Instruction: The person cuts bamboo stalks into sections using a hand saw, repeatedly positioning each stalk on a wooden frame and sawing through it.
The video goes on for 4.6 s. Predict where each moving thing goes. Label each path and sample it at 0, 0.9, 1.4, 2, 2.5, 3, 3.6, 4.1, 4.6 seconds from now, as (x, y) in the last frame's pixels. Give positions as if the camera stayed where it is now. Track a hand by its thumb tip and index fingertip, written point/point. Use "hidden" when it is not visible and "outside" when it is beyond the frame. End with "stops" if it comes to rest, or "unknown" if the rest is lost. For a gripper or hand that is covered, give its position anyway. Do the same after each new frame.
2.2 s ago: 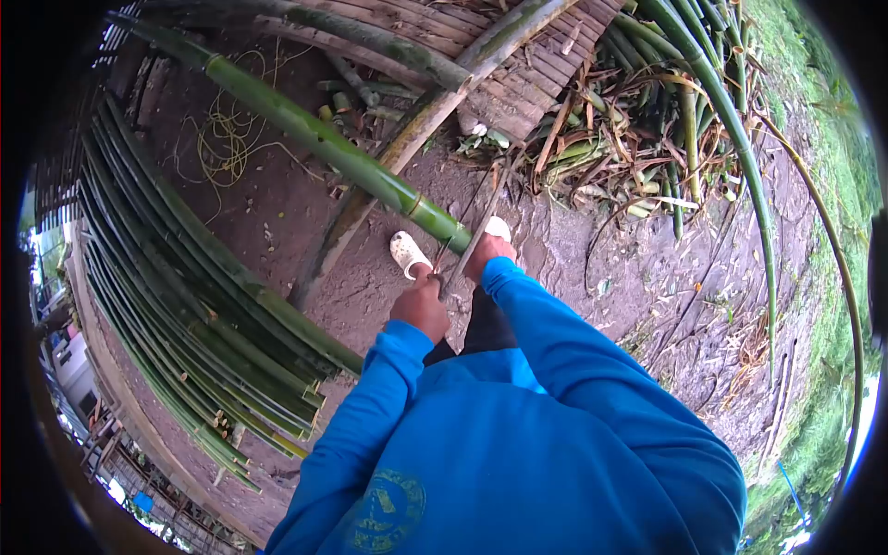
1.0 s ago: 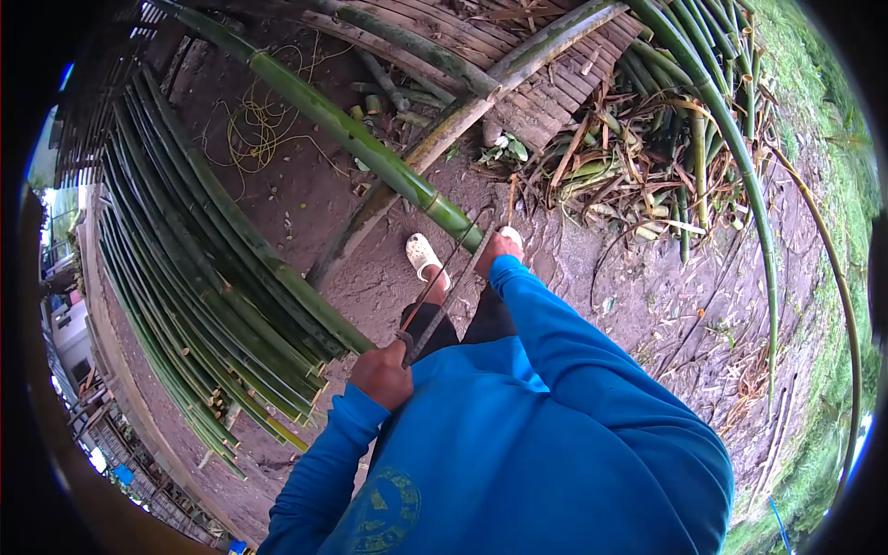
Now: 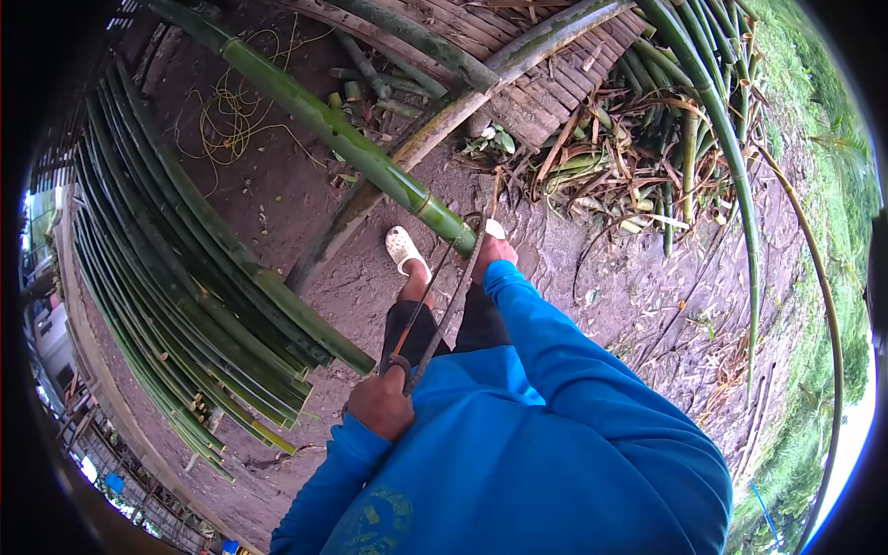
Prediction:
bow saw: (445, 305) (457, 276) (455, 275) (436, 301) (465, 250) (446, 289) (449, 285) (435, 294) (356, 349)
long green bamboo section: (322, 122) (319, 128) (312, 138) (308, 138) (311, 141) (306, 144) (307, 147) (312, 103) (312, 103)
light green bamboo pole: hidden hidden hidden (472, 249) (472, 251) (469, 259) (472, 253) (553, 196) (392, 88)
left hand: (402, 387)/(398, 375) (413, 346)/(410, 334) (410, 348)/(410, 332) (398, 370)/(398, 352) (427, 318)/(425, 309) (412, 364)/(410, 350) (411, 355)/(411, 343) (378, 375)/(370, 375) (325, 432)/(321, 437)
right hand: (471, 260)/(482, 245) (468, 263)/(483, 247) (471, 268)/(481, 251) (475, 266)/(485, 251) (477, 266)/(484, 253) (472, 271)/(480, 257) (471, 269)/(476, 253) (547, 218)/(559, 195) (382, 171)/(400, 117)

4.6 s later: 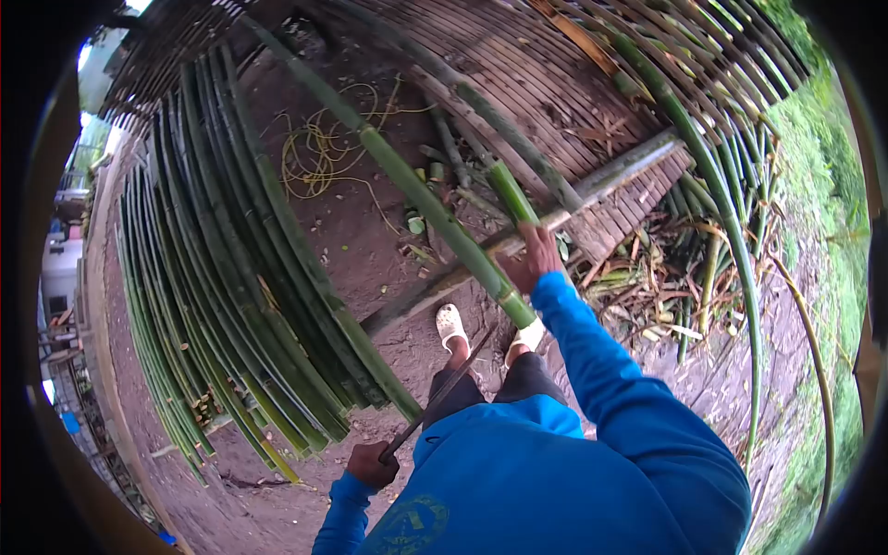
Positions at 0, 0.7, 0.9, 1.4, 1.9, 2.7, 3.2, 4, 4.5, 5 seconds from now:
bow saw: (441, 391) (381, 361) (384, 375) (324, 325) (420, 339) (456, 303) (459, 277) (421, 154) (432, 145) (440, 207)
long green bamboo section: (400, 172) (341, 142) (318, 155) (212, 279) (263, 270) hidden hidden hidden hidden hidden
light green bamboo pole: (511, 194) (537, 247) (537, 247) (537, 247) (539, 265) (444, 192) (441, 162) (416, 91) (424, 83) (455, 99)
left hand: (393, 456)/(386, 460) (374, 449)/(364, 459) (385, 467)/(373, 482) (372, 467)/(360, 491) (414, 432)/(405, 442) (443, 372)/(433, 374) (443, 348)/(430, 348) (413, 195)/(408, 205) (430, 188)/(424, 198) (389, 283)/(376, 287)
right hand: (502, 259)/(522, 222) (505, 313)/(520, 291) (510, 307)/(522, 284) (339, 419)/(323, 385) (581, 379)/(600, 351) (563, 363)/(581, 328) (558, 343)/(568, 333) (587, 310)/(616, 280) (564, 264)/(586, 245) (560, 240)/(604, 203)

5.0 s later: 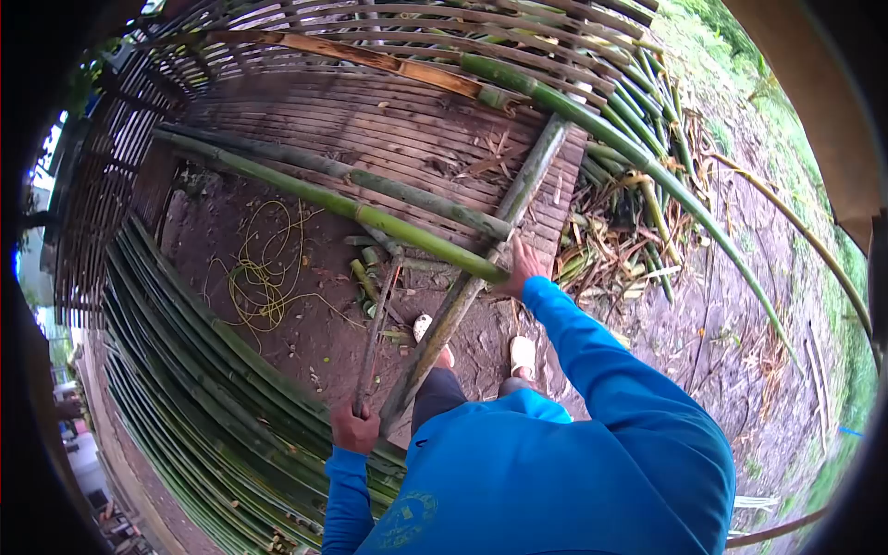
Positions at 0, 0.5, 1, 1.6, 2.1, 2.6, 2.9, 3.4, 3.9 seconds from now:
bow saw: (377, 326) (397, 328) (477, 301) (474, 320) (518, 363) (527, 379) (543, 354) (549, 364) (544, 377)
light green bamboo pole: (347, 208) (345, 211) (363, 220) (342, 225) (422, 272) (437, 293) (432, 308) (431, 304) (423, 305)
left hand: (370, 408)/(362, 415) (391, 421)/(382, 430) (449, 370)/(438, 376) (452, 373)/(451, 370) (492, 429)/(490, 432) (499, 452)/(495, 457) (515, 418)/(511, 419) (523, 426)/(520, 427) (522, 433)/(518, 432)
right hand: (495, 290)/(520, 235) (480, 288)/(502, 241) (497, 292)/(511, 287) (489, 303)/(507, 308) (544, 345)/(546, 338) (548, 364)/(549, 357) (546, 375)/(548, 369) stops

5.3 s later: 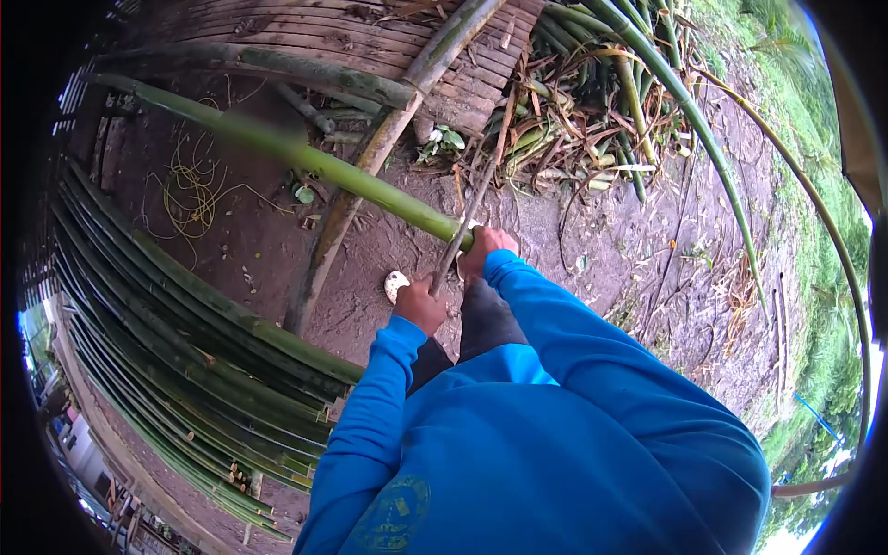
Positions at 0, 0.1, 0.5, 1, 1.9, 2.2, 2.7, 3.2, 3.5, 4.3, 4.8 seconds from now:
bow saw: (466, 222) (466, 230) (445, 265) (454, 252) (415, 317) (398, 348) (401, 345) (366, 426) (347, 429) (195, 478) (352, 321)
light green bamboo pole: (302, 155) (298, 155) (292, 162) (298, 158) (219, 201) (219, 201) (219, 201) (181, 185) (158, 199) (161, 382) hidden
thin bamboo offcut: hidden hidden hidden hidden (587, 258) (681, 162) hidden hidden hidden hidden hidden
left hand: (438, 294)/(433, 292) (431, 306)/(426, 302) (420, 332)/(416, 324) (425, 324)/(424, 312) (396, 377)/(393, 370) (386, 386)/(379, 379) (386, 417)/(373, 410) (390, 494)/(379, 496) (386, 498)/(378, 504) (310, 526)/(314, 538) (376, 413)/(369, 422)
right hand: (470, 255)/(477, 245) (471, 257)/(476, 247) (459, 264)/(473, 253) (458, 256)/(476, 242) (576, 274)/(588, 255) (673, 181)/(684, 172) (480, 157)/(493, 113) (395, 273)/(407, 251) (405, 262)/(413, 233) (321, 449)/(303, 433) (628, 204)/(637, 204)

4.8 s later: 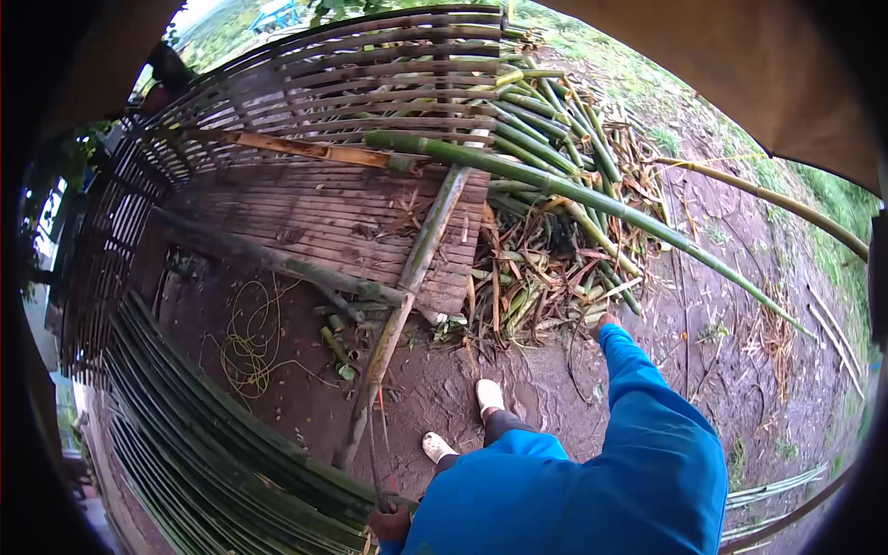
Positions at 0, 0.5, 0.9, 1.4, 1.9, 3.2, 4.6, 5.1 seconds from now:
bow saw: (377, 444) (407, 453) (412, 446) (419, 437) (349, 447) (329, 389) (282, 332) (270, 328)
long dark green bamboo stalk: (597, 201) (597, 201) (558, 184) (531, 248) (502, 360) (376, 351) (357, 342) (328, 323)
left hand: (395, 506)/(390, 512) (402, 511)/(394, 505) (407, 498)/(399, 494) (417, 483)/(409, 485) (374, 516)/(366, 522) (350, 429)/(342, 435) (317, 340)/(297, 352) (304, 342)/(291, 348)
right hand: (591, 329)/(602, 325) (558, 245)/(568, 219) (547, 192)/(550, 170) (538, 248)/(541, 235) (536, 362)/(539, 350) (555, 383)/(552, 348) (557, 398)/(558, 381) (521, 399)/(525, 377)

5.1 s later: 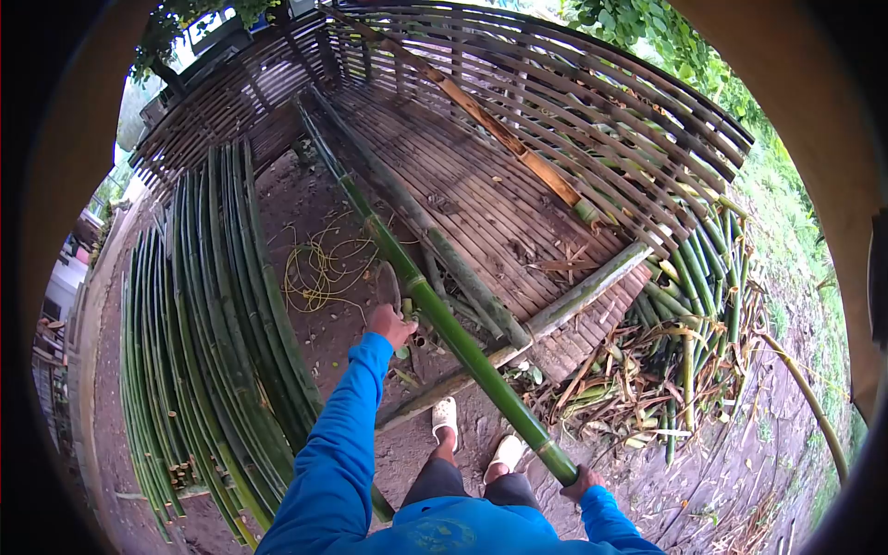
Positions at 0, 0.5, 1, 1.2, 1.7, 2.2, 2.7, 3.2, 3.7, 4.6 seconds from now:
bow saw: (388, 289) (401, 363) (491, 364) (497, 367) (515, 354) (522, 420) (526, 427) (527, 434) (521, 447) (474, 515)
long dark green bamboo stalk: (441, 316) (497, 358) (505, 365) (505, 364) (510, 368) (501, 409) (487, 408) (468, 375) (452, 372) (437, 403)
left hand: (416, 326)/(396, 321) (383, 444)/(360, 447) (448, 412)/(435, 413) (443, 415)/(430, 416) (467, 397)/(459, 400) (468, 466)/(460, 468) (478, 467)/(473, 469) (483, 474)/(480, 472) (474, 489)/(471, 483) outside/(427, 553)
right hand: (562, 491)/(576, 473) (571, 460)/(580, 446) (573, 460)/(581, 446) (573, 460)/(581, 445) (571, 461)/(580, 445) (571, 512)/(578, 497) (559, 516)/(567, 501) (549, 516)/(559, 493) (513, 468)/(525, 455) (502, 495)/(513, 488)

